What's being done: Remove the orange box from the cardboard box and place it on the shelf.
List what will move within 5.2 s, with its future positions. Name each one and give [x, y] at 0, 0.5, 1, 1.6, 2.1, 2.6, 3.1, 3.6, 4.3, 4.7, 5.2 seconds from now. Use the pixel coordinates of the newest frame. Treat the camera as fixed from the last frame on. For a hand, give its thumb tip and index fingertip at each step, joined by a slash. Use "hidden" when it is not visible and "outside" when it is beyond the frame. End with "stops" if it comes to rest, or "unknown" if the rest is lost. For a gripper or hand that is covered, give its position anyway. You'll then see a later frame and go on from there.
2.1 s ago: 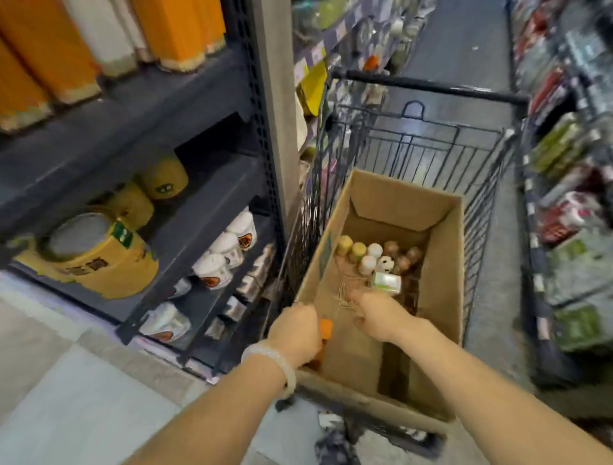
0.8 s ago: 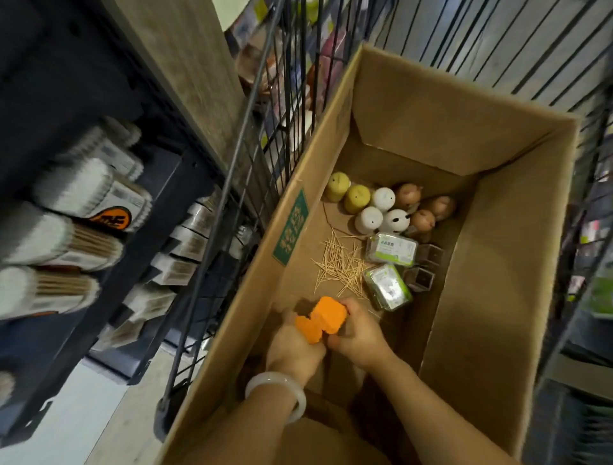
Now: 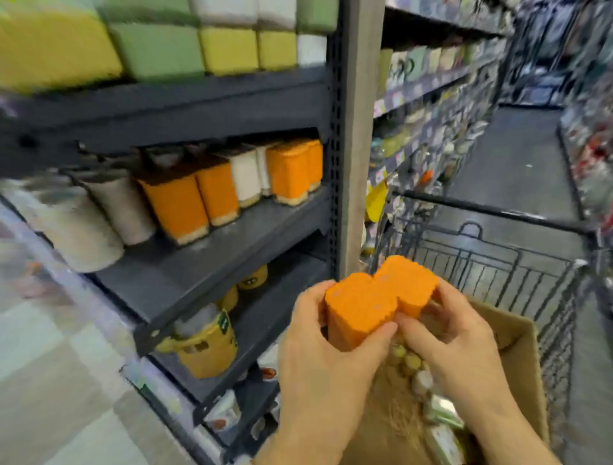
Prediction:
orange toothpick box: [359, 309] [165, 207] [156, 235] [204, 220] [235, 198] [235, 202] [235, 202] [233, 204] [187, 225] stops
orange toothpick box: [406, 285] [230, 187] [212, 213] [247, 200] [271, 184] [268, 183] [268, 183] [268, 183] [268, 183] [267, 185] [234, 203]
orange toothpick box: [176, 206] [176, 206] [176, 206] [176, 206] [176, 206] [176, 206] [191, 203] [182, 228] [147, 246] [145, 240] [149, 241]
left hand: [396, 328]/[348, 286] [210, 201]/[162, 172] [191, 250]/[145, 214] [231, 233]/[193, 212] [253, 209]/[206, 190] [219, 213]/[175, 207] [204, 211]/[173, 201] [193, 237]/[151, 214] [161, 254]/[124, 228] [177, 235]/[104, 183] [179, 239]/[109, 191]
right hand: [386, 319]/[401, 278] [220, 207]/[227, 173] [201, 246]/[210, 200] [235, 231]/[253, 189] [258, 212]/[280, 177] [269, 209]/[284, 177] [230, 234]/[259, 202] [219, 230]/[254, 207] [193, 239]/[216, 212] [241, 207]/[279, 186] [218, 236]/[239, 204]

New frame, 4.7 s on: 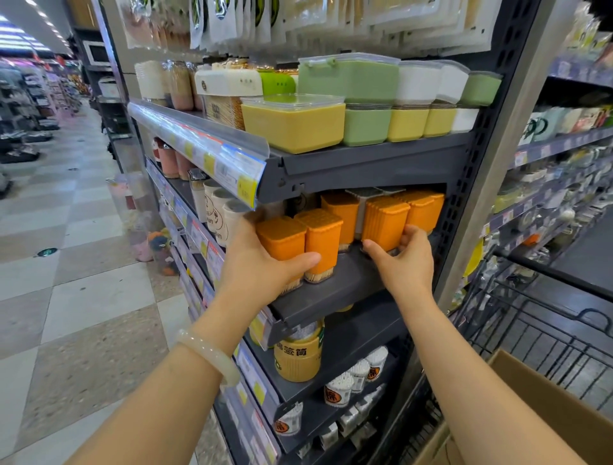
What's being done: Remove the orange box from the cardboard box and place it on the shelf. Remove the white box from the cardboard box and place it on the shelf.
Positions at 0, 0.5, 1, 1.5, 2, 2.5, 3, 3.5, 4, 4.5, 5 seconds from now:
orange toothpick box: [385, 223] [357, 234] [360, 234] [361, 233] [363, 237] stops
orange toothpick box: [282, 248] [282, 250] [286, 251] [281, 251] [289, 257] [288, 263] [292, 264] [302, 260] stops
orange toothpick box: [420, 211] [420, 211] [420, 211] [420, 211] [420, 211] [394, 220] [388, 221] [389, 229] stops
left hand: [317, 253]/[274, 201] [314, 256]/[271, 206] [319, 260]/[279, 212] [312, 258]/[272, 211] [333, 242]/[297, 194] [332, 238]/[300, 209] [335, 238]/[300, 198] [322, 260]/[288, 207] outside/[402, 440] outside outside
right hand: [359, 238]/[394, 226] [338, 259]/[357, 235] [343, 263]/[359, 240] [346, 260]/[364, 237] [397, 232]/[427, 216] [378, 235]/[405, 220] [371, 241]/[400, 222] [386, 288]/[401, 267] outside outside outside

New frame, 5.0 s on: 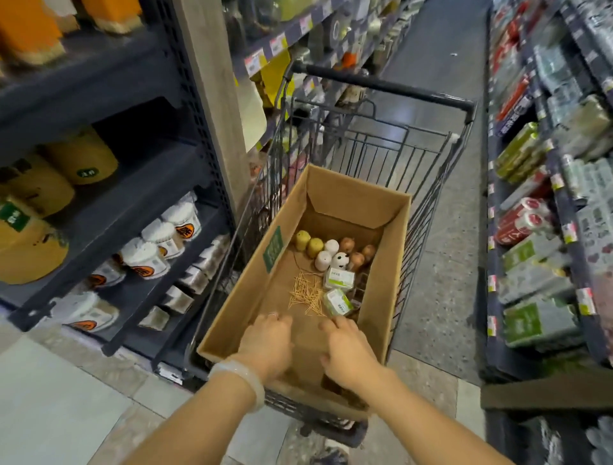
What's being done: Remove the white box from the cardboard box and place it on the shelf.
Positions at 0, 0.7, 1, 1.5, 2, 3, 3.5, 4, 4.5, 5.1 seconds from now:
white plastic box with green label: hidden hidden hidden hidden [322, 276] [333, 254] [226, 290] hidden hidden hidden
white plastic box with green label: [337, 303] [337, 303] [337, 303] [338, 304] [333, 284] [414, 255] [366, 279] hidden hidden hidden
left hand: [292, 337]/[289, 313] [298, 311]/[299, 302] [319, 290]/[311, 283] [333, 301]/[331, 294] [330, 285]/[320, 275] [330, 286]/[325, 229] [229, 356]/[207, 252] unknown
right hand: [318, 351]/[319, 318] [320, 313]/[326, 297] [329, 308]/[343, 311] [334, 302]/[335, 317] [328, 284]/[342, 283] [388, 299]/[413, 244] [355, 348]/[368, 254] unknown

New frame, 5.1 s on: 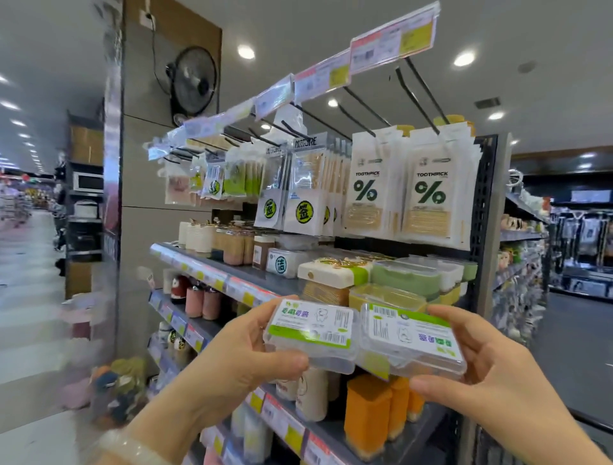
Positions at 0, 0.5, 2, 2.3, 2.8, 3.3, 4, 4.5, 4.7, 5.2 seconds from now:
white plastic box with green label: [312, 333] [264, 313] [290, 270] [300, 273] [319, 270] [332, 269] [271, 254] hidden hidden hidden
white plastic box with green label: [412, 340] [325, 316] [264, 283] [267, 284] [271, 292] [273, 292] [267, 280] [274, 268] [280, 270] [295, 271]
left hand: [309, 374]/[311, 304] [252, 348]/[266, 286] [289, 273]/[292, 253] [297, 272]/[304, 251] [316, 268]/[322, 247] [327, 265]/[328, 248] [255, 283]/[275, 270] [269, 271]/[278, 252] [274, 272]/[285, 252] [289, 270]/[301, 247]
right hand: [429, 431]/[410, 310] [329, 363]/[343, 283] [239, 317]/[277, 264] [238, 315]/[283, 267] [244, 312]/[293, 275] [244, 319]/[294, 277] [271, 310]/[271, 260] [278, 284]/[292, 254] [278, 292]/[300, 272] [289, 312]/[304, 301]

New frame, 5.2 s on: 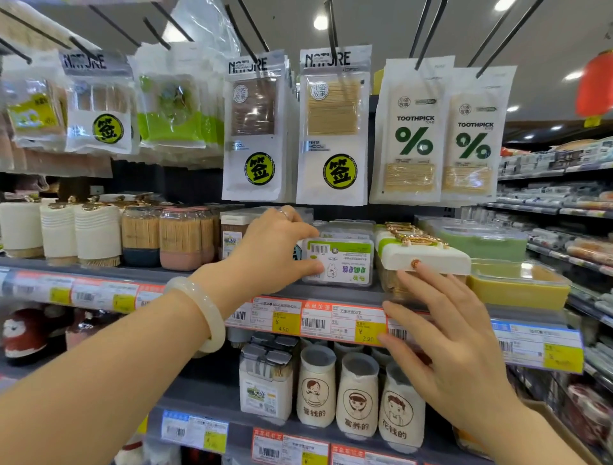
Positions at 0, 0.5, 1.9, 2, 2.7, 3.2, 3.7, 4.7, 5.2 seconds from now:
white plastic box with green label: [338, 262] [346, 255] [341, 254] [341, 254] [359, 256] [358, 250] [329, 242] [347, 252] [348, 250]
left hand: [325, 261]/[322, 225] [339, 251]/[334, 221] [294, 312]/[287, 288] [298, 283]/[298, 258] [352, 250]/[371, 215] [348, 241]/[369, 202] [322, 248]/[324, 212] [341, 250]/[336, 222] [339, 250]/[335, 222]

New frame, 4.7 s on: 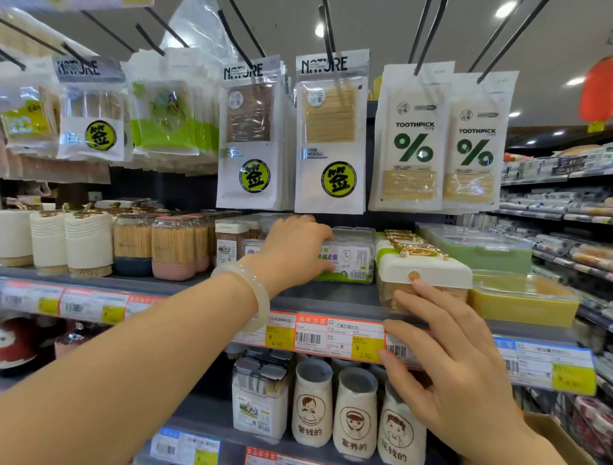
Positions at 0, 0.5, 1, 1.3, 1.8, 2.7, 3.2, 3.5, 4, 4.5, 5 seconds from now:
left hand: [339, 259]/[334, 230] [337, 259]/[333, 230] [279, 263]/[291, 228] [284, 259]/[294, 231] [307, 279]/[309, 253] outside outside outside outside outside outside
right hand: [381, 344]/[384, 322] [381, 343]/[383, 322] [381, 342]/[385, 320] [381, 344]/[386, 320] [381, 340]/[389, 322] outside outside outside outside outside outside

